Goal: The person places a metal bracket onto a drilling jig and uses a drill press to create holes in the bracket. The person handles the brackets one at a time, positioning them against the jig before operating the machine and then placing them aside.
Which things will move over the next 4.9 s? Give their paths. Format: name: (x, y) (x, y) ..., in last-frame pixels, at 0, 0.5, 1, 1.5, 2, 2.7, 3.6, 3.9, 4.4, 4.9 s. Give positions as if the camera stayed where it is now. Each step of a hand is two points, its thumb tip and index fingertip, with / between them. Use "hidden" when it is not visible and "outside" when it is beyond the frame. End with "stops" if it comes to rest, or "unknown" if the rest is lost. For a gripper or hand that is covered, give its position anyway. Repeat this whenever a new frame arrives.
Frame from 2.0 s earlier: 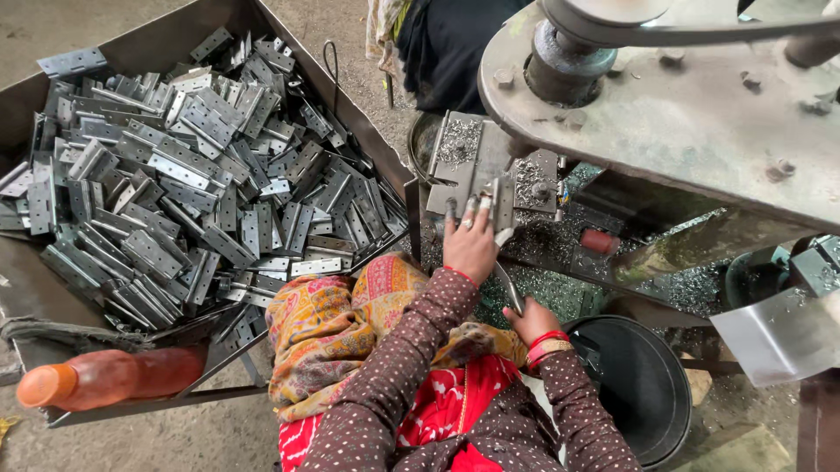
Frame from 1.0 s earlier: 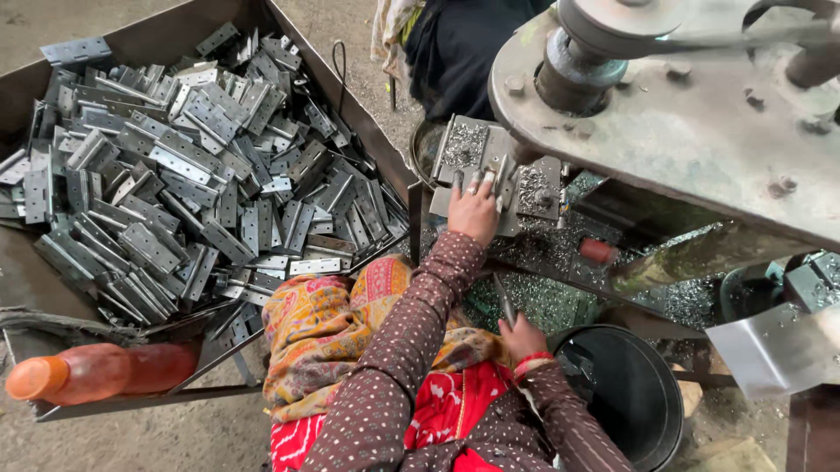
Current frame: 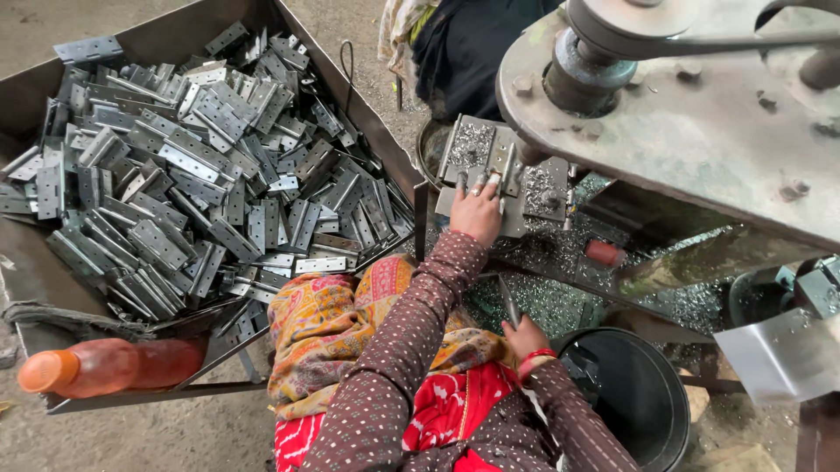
perforated steel bracket: hidden hidden (331, 203) (337, 194) (392, 189) (497, 203) (503, 179) (503, 186) (506, 187) (498, 166)
left hand: (494, 207)/(495, 203) (494, 205)/(494, 205) (329, 223)/(302, 208) (339, 209)/(337, 203) (386, 215)/(378, 195) (500, 232)/(491, 222) (503, 202)/(496, 204) (500, 213)/(495, 211) (500, 218)/(496, 215) (498, 204)/(496, 202)

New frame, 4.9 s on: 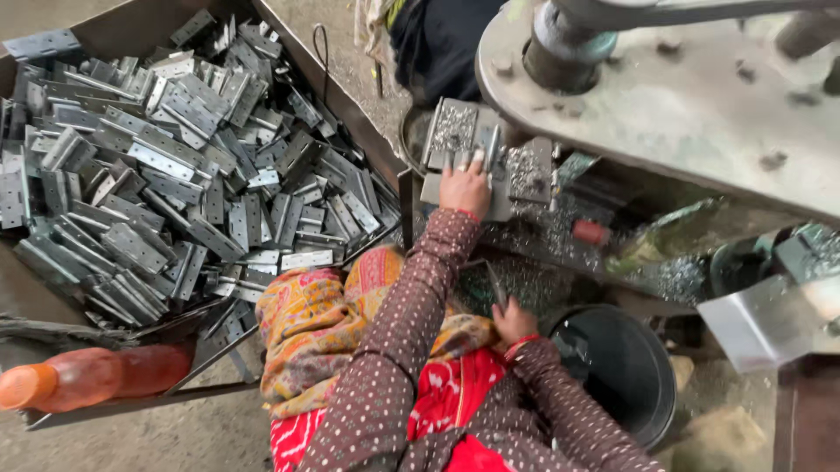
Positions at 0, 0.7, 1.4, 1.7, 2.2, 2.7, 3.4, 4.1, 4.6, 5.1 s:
perforated steel bracket: (488, 148) (495, 156) (498, 145) (498, 147) (497, 144) (489, 187) (495, 197) (493, 182) (498, 169) (500, 152)
left hand: (490, 187)/(488, 186) (488, 194)/(486, 193) (492, 178)/(491, 183) (490, 178)/(491, 181) (491, 183)/(490, 184) (494, 233)/(497, 221) (490, 224)/(484, 211) (485, 209)/(483, 201) (490, 204)/(487, 197) (492, 190)/(491, 184)
right hand: (495, 310)/(509, 310) (500, 310)/(513, 312) (503, 309)/(518, 309) (503, 306)/(519, 308) (501, 307)/(518, 308) (505, 303)/(524, 301) (502, 304)/(521, 305) (500, 311)/(514, 309) stops

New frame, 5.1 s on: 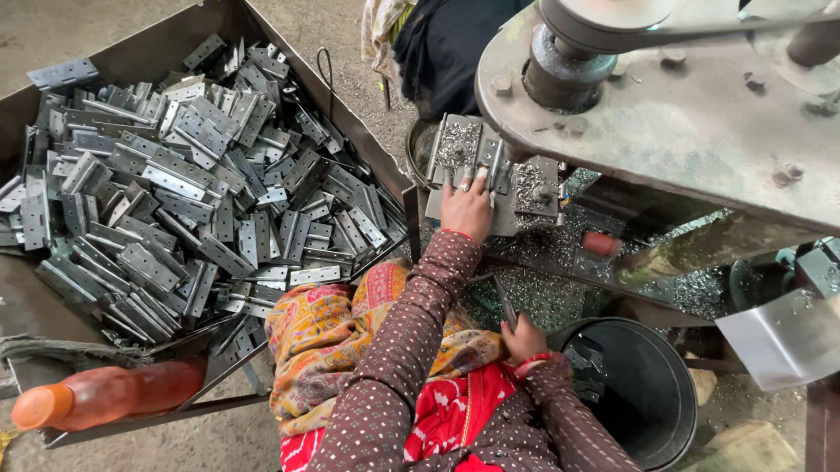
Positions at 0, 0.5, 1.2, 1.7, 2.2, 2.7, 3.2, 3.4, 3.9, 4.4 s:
perforated steel bracket: hidden hidden hidden (301, 220) (303, 217) (391, 210) (490, 223) (493, 220) (496, 192) (495, 184)
left hand: (488, 203)/(486, 196) (486, 199)/(487, 193) (337, 233)/(317, 221) (333, 252)/(311, 224) (326, 254)/(314, 227) (392, 222)/(376, 191) (494, 254)/(471, 230) (496, 257)/(484, 237) (489, 220)/(488, 210) (489, 215)/(488, 207)

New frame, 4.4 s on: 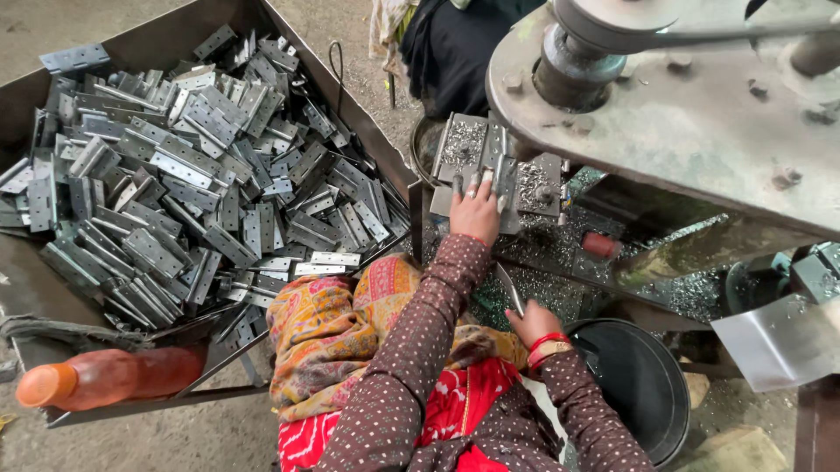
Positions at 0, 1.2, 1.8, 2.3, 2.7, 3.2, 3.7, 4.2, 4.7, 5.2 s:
perforated steel bracket: (499, 177) (500, 157) (492, 178) (504, 196) (488, 198) (495, 191) (493, 185) (495, 185) (497, 182) (498, 160)
left hand: (492, 207)/(492, 199) (494, 200)/(492, 200) (493, 223)/(494, 215) (501, 220)/(499, 215) (493, 225)/(469, 200) (491, 219)/(485, 212) (489, 213)/(486, 207) (487, 213)/(485, 207) (490, 211)/(487, 205) (487, 204)/(486, 205)

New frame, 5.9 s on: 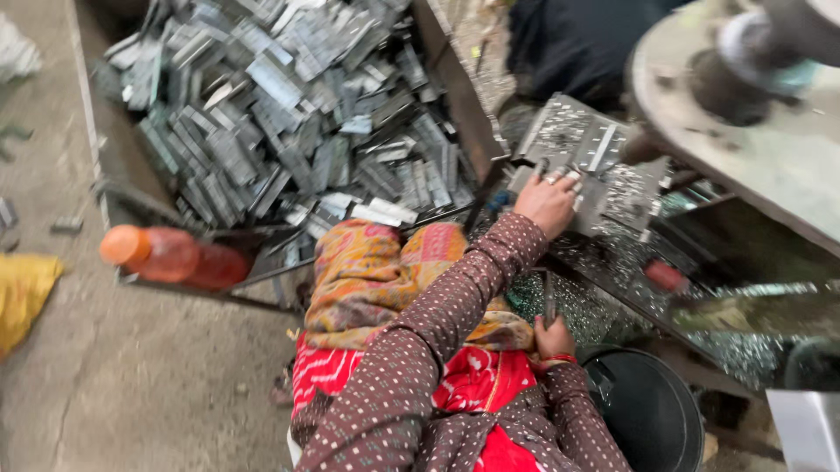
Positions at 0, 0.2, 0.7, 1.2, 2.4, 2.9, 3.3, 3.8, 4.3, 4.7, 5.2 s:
perforated steel bracket: hidden (401, 181) (403, 176) (514, 148) (591, 183) (592, 184) (594, 187) (597, 176) (601, 162) (606, 152) (591, 180)
left hand: (570, 201)/(572, 192) (493, 203)/(497, 187) (414, 198)/(407, 190) (502, 201)/(508, 179) (574, 210)/(567, 205) (569, 213)/(564, 207) (569, 208)/(568, 198) (575, 209)/(569, 201) (569, 205)/(567, 198) (579, 191)/(578, 187) (568, 225)/(565, 219)
right hand: (536, 314)/(549, 318) (543, 313)/(557, 321) (548, 314)/(564, 323) (545, 319)/(560, 326) (543, 317)/(557, 323) (538, 319)/(552, 320) (548, 321)/(565, 328) (541, 321)/(555, 326) (536, 323)/(547, 327) (540, 321)/(552, 329) (549, 318)/(565, 325)

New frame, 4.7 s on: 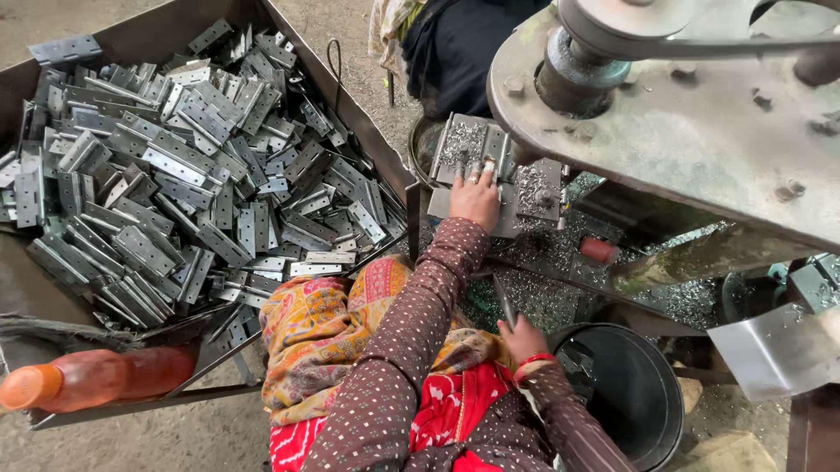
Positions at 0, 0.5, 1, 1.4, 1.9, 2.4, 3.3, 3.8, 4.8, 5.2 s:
perforated steel bracket: (499, 153) (490, 181) (500, 196) (480, 199) (493, 183) (502, 183) (497, 162) (489, 152) stops
perforated steel bracket: hidden hidden hidden hidden hidden hidden hidden hidden (297, 195) (341, 209)
left hand: (492, 192)/(491, 188) (490, 225)/(487, 220) (508, 224)/(509, 212) (490, 225)/(473, 204) (489, 206)/(485, 197) (492, 211)/(490, 204) (488, 196)/(486, 191) (485, 196)/(484, 196) (291, 232)/(294, 213) (322, 213)/(326, 197)

